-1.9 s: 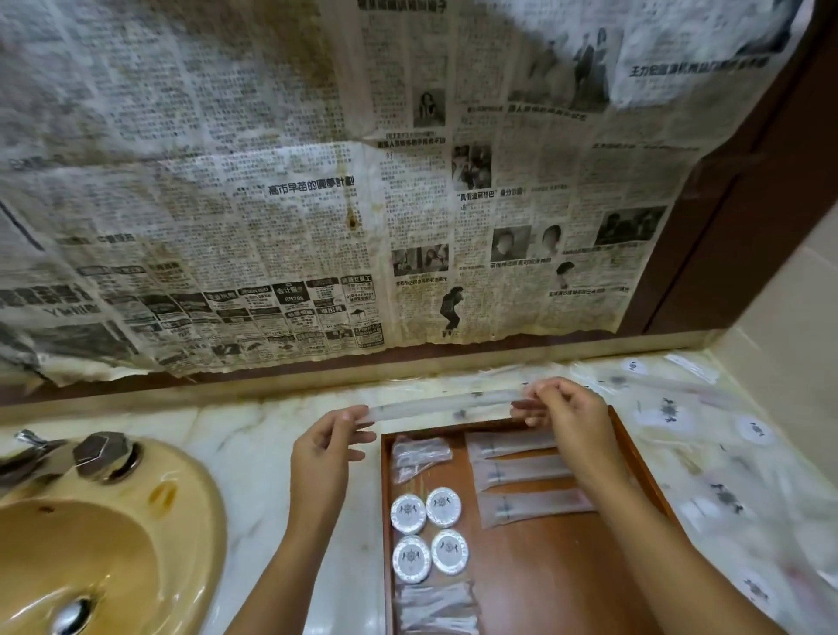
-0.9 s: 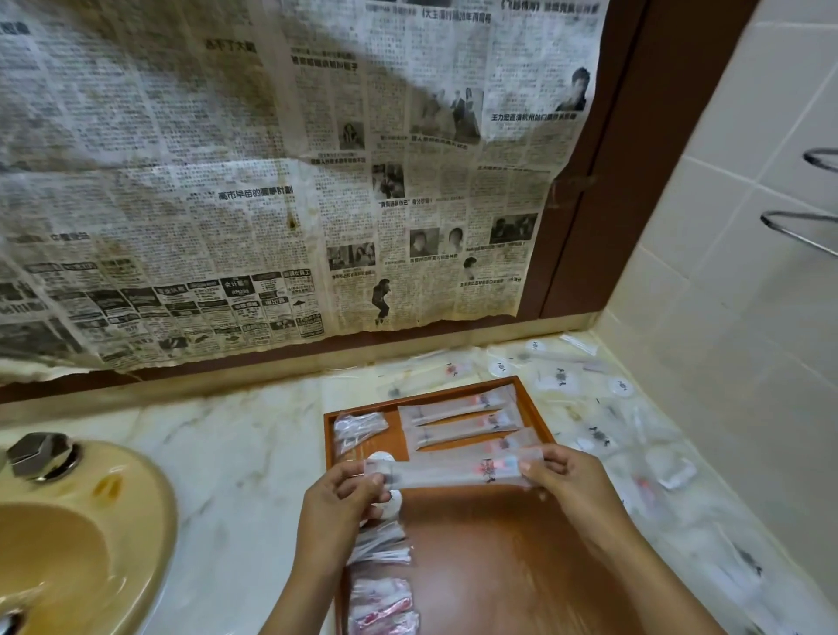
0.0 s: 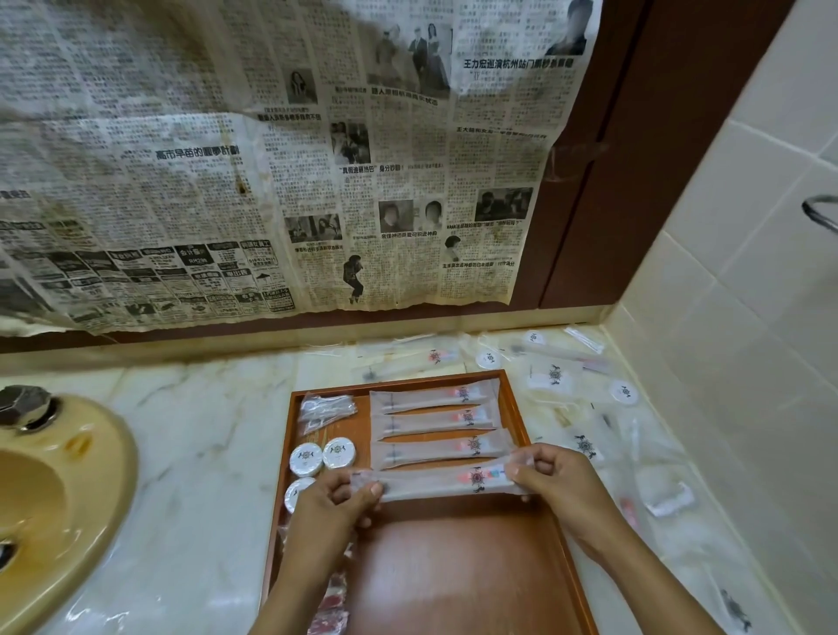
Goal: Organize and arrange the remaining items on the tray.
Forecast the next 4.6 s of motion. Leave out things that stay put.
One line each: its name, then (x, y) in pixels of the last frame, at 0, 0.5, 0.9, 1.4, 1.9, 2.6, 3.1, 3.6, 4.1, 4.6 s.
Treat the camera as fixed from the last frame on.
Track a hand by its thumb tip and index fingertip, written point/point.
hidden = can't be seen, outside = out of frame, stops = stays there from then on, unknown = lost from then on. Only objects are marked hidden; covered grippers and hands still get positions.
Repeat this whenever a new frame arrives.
left hand: (379, 486)/(375, 481) (381, 485)/(376, 482) (387, 491)/(378, 491) (389, 485)/(384, 485) (391, 471)/(376, 453) (390, 502)/(389, 486) (379, 424)/(378, 416) (361, 365)/(358, 351) (372, 377)/(371, 368) (363, 357)/(364, 355)
right hand: (509, 469)/(508, 469) (512, 470)/(509, 460) (517, 474)/(514, 461) (522, 478)/(519, 460) (509, 466)/(507, 444) (499, 499)/(497, 471) (485, 410)/(479, 394) (444, 348)/(434, 331) (442, 356)/(436, 345) (445, 343)/(443, 336)

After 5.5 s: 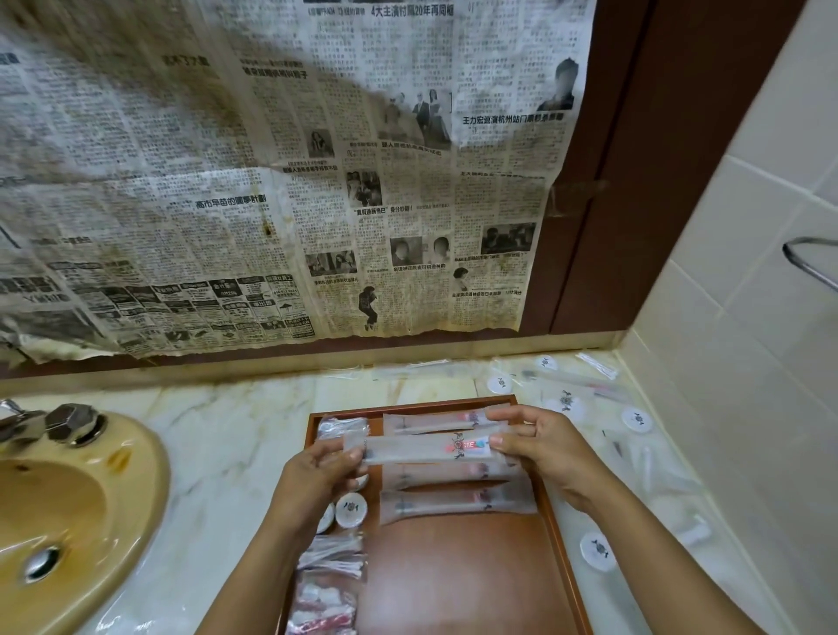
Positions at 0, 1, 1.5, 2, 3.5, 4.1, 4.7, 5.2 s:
toothbrush in frosted sleeve: (432, 448) (463, 535) (458, 545) (458, 542) (455, 533) (461, 535) stops
left hand: (359, 457)/(360, 448) (389, 536)/(382, 522) (383, 540)/(385, 528) (400, 552)/(404, 539) (384, 508)/(384, 489) (377, 416)/(384, 408) (383, 373)/(384, 360) (388, 378)/(385, 370)
right hand: (489, 443)/(485, 420) (536, 528)/(530, 504) (534, 527)/(521, 502) (516, 559)/(508, 532) (521, 529)/(509, 510) (495, 419)/(485, 406) (464, 362)/(462, 354) (466, 368)/(466, 356)

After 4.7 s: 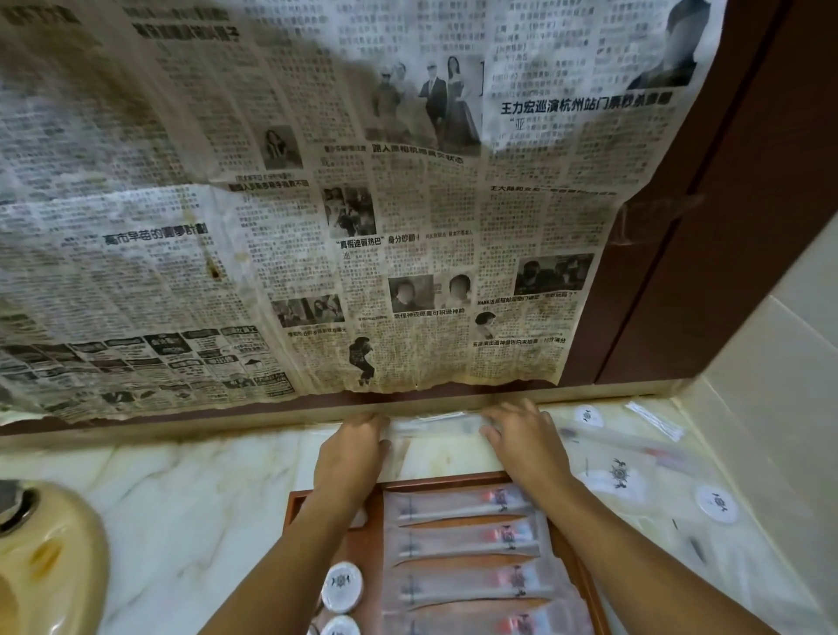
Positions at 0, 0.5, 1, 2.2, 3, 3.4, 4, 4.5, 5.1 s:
white comb in frosted sleeve: (435, 426) (439, 429) (434, 431) outside outside outside outside outside outside
left hand: (384, 434)/(385, 415) (390, 438)/(386, 425) (382, 437)/(380, 436) outside outside outside outside outside outside
right hand: (486, 420)/(483, 407) (488, 424)/(487, 405) (489, 420)/(489, 418) outside outside outside outside outside outside

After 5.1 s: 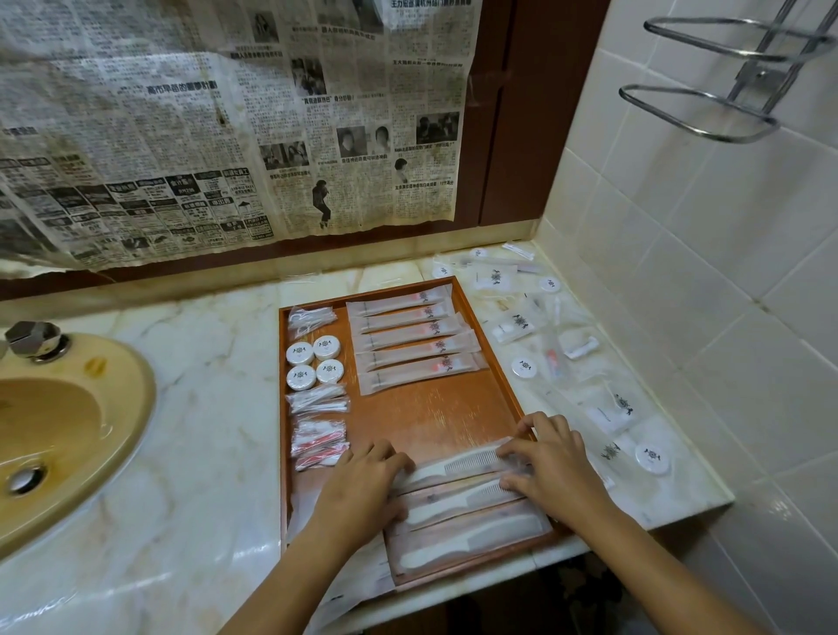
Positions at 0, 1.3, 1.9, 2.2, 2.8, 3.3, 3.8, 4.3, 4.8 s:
white comb in frosted sleeve: (454, 469) (448, 489) stops
round white wrapped soap: (441, 270) (441, 270) (441, 270) (441, 270) (446, 271) (441, 264) (396, 271) (316, 362) (294, 368)
round white wrapped soap: (478, 253) (478, 253) (478, 253) (478, 253) (482, 258) (490, 250) (460, 254) (382, 322) (358, 353)
left hand: (409, 496)/(418, 455) (382, 341)/(395, 335) (428, 257)/(433, 253) (426, 271)/(444, 259) (437, 267)/(454, 264) (439, 266)/(447, 255) (404, 280)/(398, 261) (328, 373)/(318, 350) (306, 368)/(290, 353)
right hand: (495, 481)/(493, 447) (476, 340)/(474, 329) (484, 246)/(483, 238) (492, 252)/(470, 242) (496, 258)/(472, 251) (494, 253)/(482, 242) (458, 260)/(453, 240) (380, 332)/(372, 308) (356, 362)/(346, 334)

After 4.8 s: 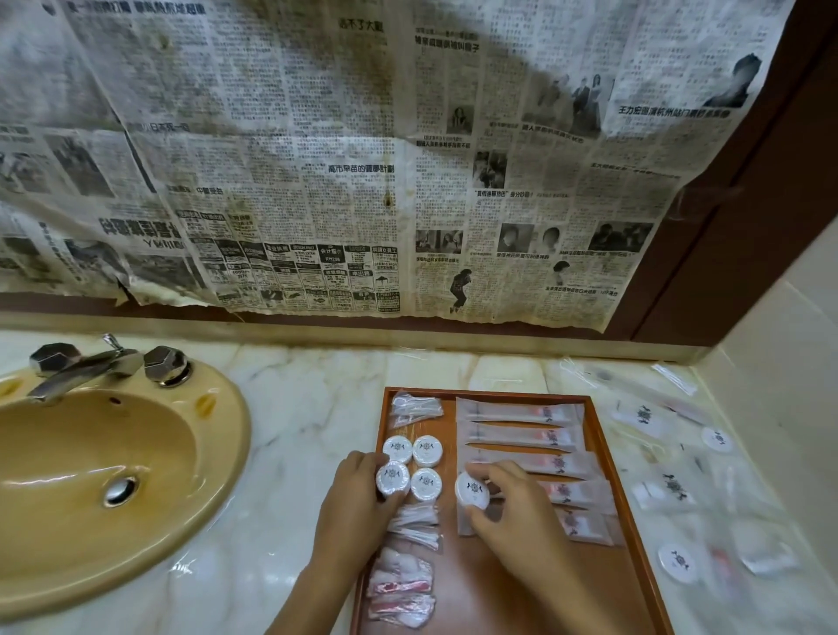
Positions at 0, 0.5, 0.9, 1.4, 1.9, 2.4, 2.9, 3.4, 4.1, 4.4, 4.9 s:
round white wrapped soap: (393, 479) (393, 454) (394, 445) stops
round white wrapped soap: (471, 491) (448, 479) (433, 481) (430, 477) (428, 480) stops
round white wrapped soap: (678, 562) (678, 562) (678, 562) (678, 562) (678, 562) (678, 562) (678, 562) (678, 562) (678, 562) (684, 563) (684, 543)
left hand: (406, 484)/(392, 458) (399, 462)/(389, 432) (400, 449)/(390, 419) (406, 452)/(395, 423) (361, 452)/(371, 436) (361, 457)/(373, 444) (371, 459)/(377, 440) (594, 528)/(616, 516) (663, 561)/(689, 543) (670, 563)/(690, 538) (685, 557)/(687, 519)
right hand: (468, 505)/(462, 462) (440, 488)/(442, 448) (429, 483)/(431, 447) (423, 480)/(424, 444) (419, 486)/(420, 448) (416, 487)/(421, 448) (523, 546)/(530, 511) outside/(736, 607) outside outside outside

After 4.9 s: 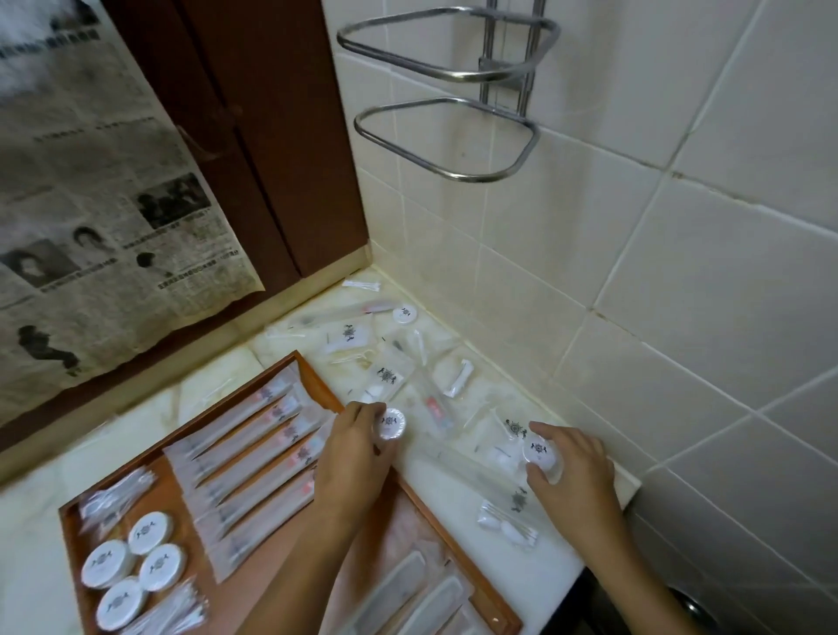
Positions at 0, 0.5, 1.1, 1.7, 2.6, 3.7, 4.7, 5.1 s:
round white wrapped soap: (389, 423) (237, 511) (105, 605) (106, 612) (104, 614) (104, 614) (104, 614) hidden
round white wrapped soap: (540, 452) (333, 490) (226, 579) (207, 577) (135, 533) stops
left hand: (392, 434)/(384, 403) (245, 521)/(227, 494) (108, 613)/(84, 587) (115, 621)/(86, 600) outside/(71, 614) outside/(69, 616) (206, 387)/(211, 366) (276, 318)/(279, 299)
right hand: (530, 473)/(528, 429) (329, 513)/(314, 470) (221, 606)/(192, 565) (196, 608)/(172, 562) (127, 545)/(102, 511) (125, 547)/(94, 519) (337, 340)/(330, 316) (359, 307)/(355, 291)

